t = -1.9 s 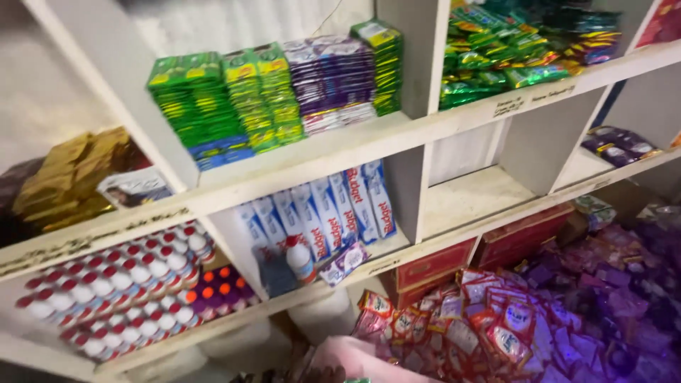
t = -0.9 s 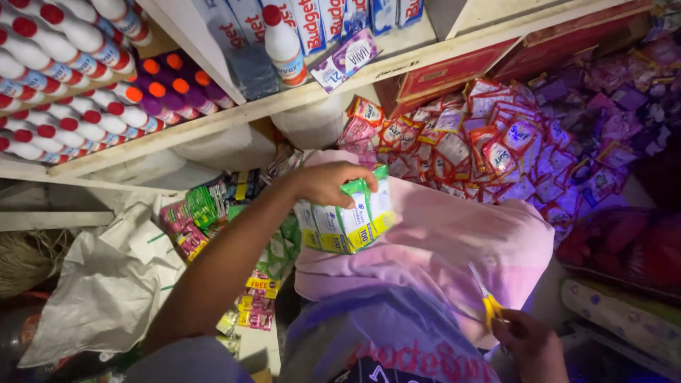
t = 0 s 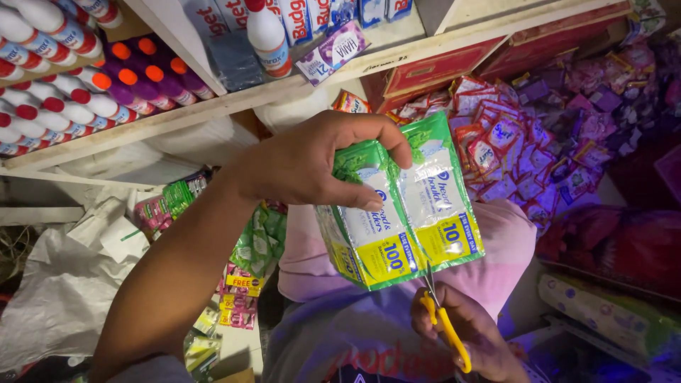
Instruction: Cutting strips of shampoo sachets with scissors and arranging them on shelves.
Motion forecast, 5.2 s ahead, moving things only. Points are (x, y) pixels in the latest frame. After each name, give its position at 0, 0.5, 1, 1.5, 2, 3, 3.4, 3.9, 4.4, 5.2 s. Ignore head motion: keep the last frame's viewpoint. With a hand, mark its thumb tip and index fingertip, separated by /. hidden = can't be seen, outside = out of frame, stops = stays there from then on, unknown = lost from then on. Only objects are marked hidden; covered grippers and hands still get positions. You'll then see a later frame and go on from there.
strip of green Head & Shoulders sachets: (396, 209) (395, 211) (390, 208) (388, 213) (387, 217) (388, 230) (389, 235) (393, 239) (395, 244) (393, 255)
left hand: (378, 213)/(405, 169) (377, 216)/(403, 171) (374, 219)/(400, 171) (375, 224)/(404, 177) (377, 228)/(410, 180) (379, 239)/(418, 193) (383, 245)/(424, 199) (386, 249)/(426, 205) (389, 255)/(432, 211) (400, 258)/(448, 210)
right hand: (462, 359)/(425, 320) (468, 357)/(428, 322) (449, 344)/(434, 328) (451, 350)/(430, 329) (444, 344)/(425, 323) (441, 336)/(425, 320) (442, 337)/(423, 319) (442, 334)/(421, 309) (446, 332)/(416, 301) (446, 333)/(410, 297)

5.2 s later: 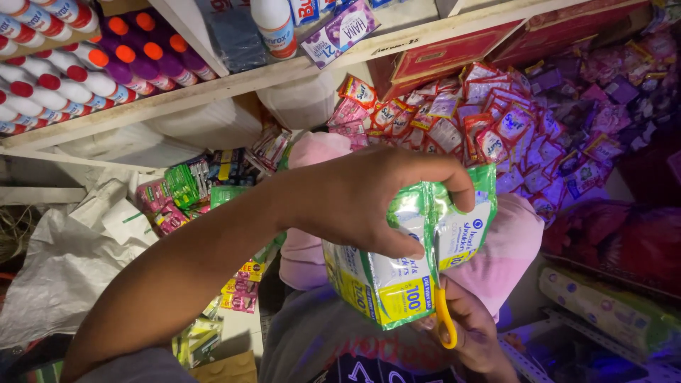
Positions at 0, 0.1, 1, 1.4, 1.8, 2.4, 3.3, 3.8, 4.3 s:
strip of green Head & Shoulders sachets: (404, 253) (405, 255) (404, 272) (402, 278) (401, 284) (399, 291) (393, 296) (409, 292) (406, 296)
left hand: (412, 257)/(466, 209) (412, 259)/(466, 211) (417, 272)/(469, 224) (420, 278)/(471, 230) (428, 287)/(473, 239) (420, 293)/(477, 239) (423, 282)/(483, 226) (424, 285)/(477, 237) (416, 290)/(474, 242)
right hand: (450, 332)/(414, 292) (448, 332)/(414, 292) (441, 328)/(420, 287) (446, 328)/(421, 283) (445, 321)/(420, 280) (449, 321)/(421, 277) (447, 316)/(420, 281) (447, 315)/(417, 276) (445, 317)/(411, 275)

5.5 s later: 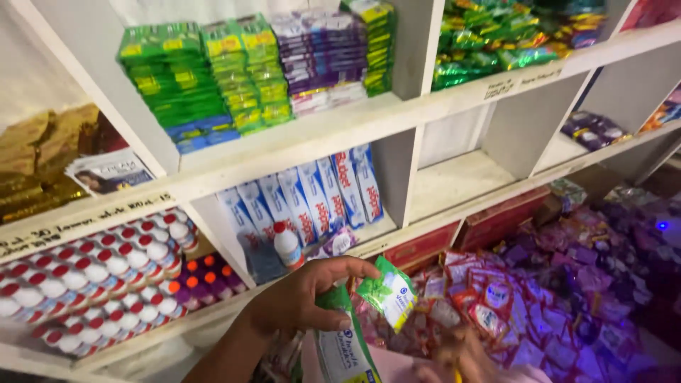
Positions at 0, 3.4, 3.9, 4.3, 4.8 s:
strip of green Head & Shoulders sachets: (343, 343) hidden hidden (350, 380) outside

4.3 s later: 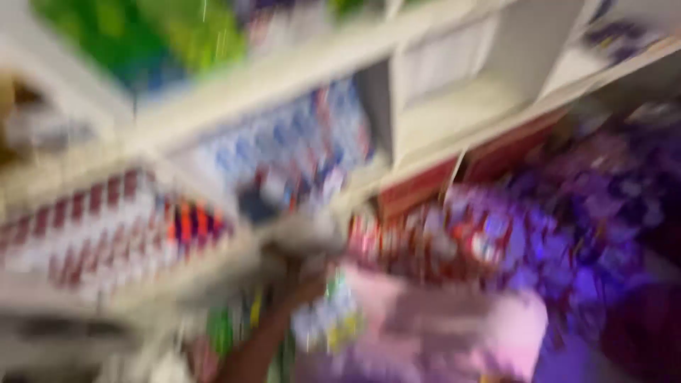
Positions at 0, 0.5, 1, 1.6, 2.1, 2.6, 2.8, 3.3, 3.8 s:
strip of green Head & Shoulders sachets: (328, 317) (330, 335) (316, 308) (319, 311) (313, 316) (310, 319) (312, 321) (314, 326) (316, 330)
left hand: (330, 254)/(340, 250) (324, 327)/(337, 311) (304, 316)/(319, 274) (306, 324)/(323, 279) (308, 330)/(323, 282) (308, 334)/(327, 286) (311, 337)/(329, 288) (313, 340)/(333, 290) (315, 344)/(338, 291)

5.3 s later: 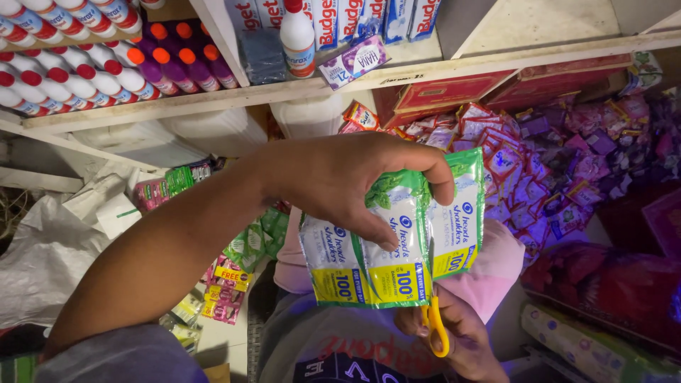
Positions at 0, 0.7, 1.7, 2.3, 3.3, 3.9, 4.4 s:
yellow-handled scissors: (433, 301) (434, 302) (433, 299) (430, 290) (434, 284) (436, 291) (434, 290)
strip of green Head & Shoulders sachets: (394, 236) (397, 240) (397, 256) (395, 255) (389, 272) (402, 278) (396, 281)
left hand: (390, 254)/(445, 201) (391, 260)/(449, 208) (390, 272)/(452, 222) (395, 270)/(463, 214) (394, 291)/(466, 232) (408, 270)/(452, 235) (410, 267)/(459, 248)
right hand: (443, 345)/(419, 324) (436, 340)/(413, 324) (439, 332)/(400, 290) (437, 323)/(402, 291) (444, 320)/(410, 270) (444, 323)/(411, 277) (447, 327)/(412, 279)

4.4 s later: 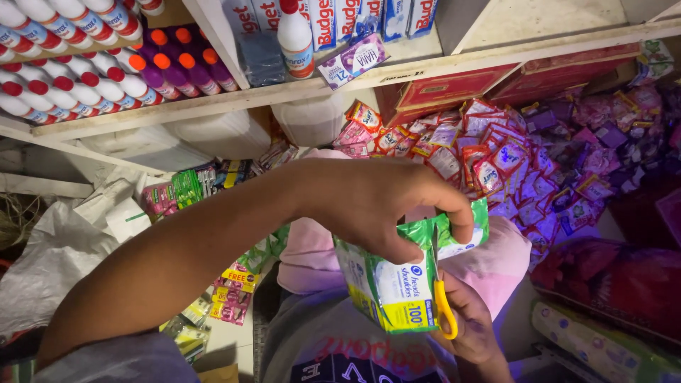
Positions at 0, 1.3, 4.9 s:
yellow-handled scissors: (439, 285) (426, 290) hidden
strip of green Head & Shoulders sachets: (396, 279) (373, 276) hidden
single green Head & Shoulders sachet pack: hidden (442, 224) outside
left hand: (410, 265)/(458, 244) (379, 260)/(444, 227) unknown
right hand: (453, 322)/(417, 275) (443, 322)/(423, 295) outside

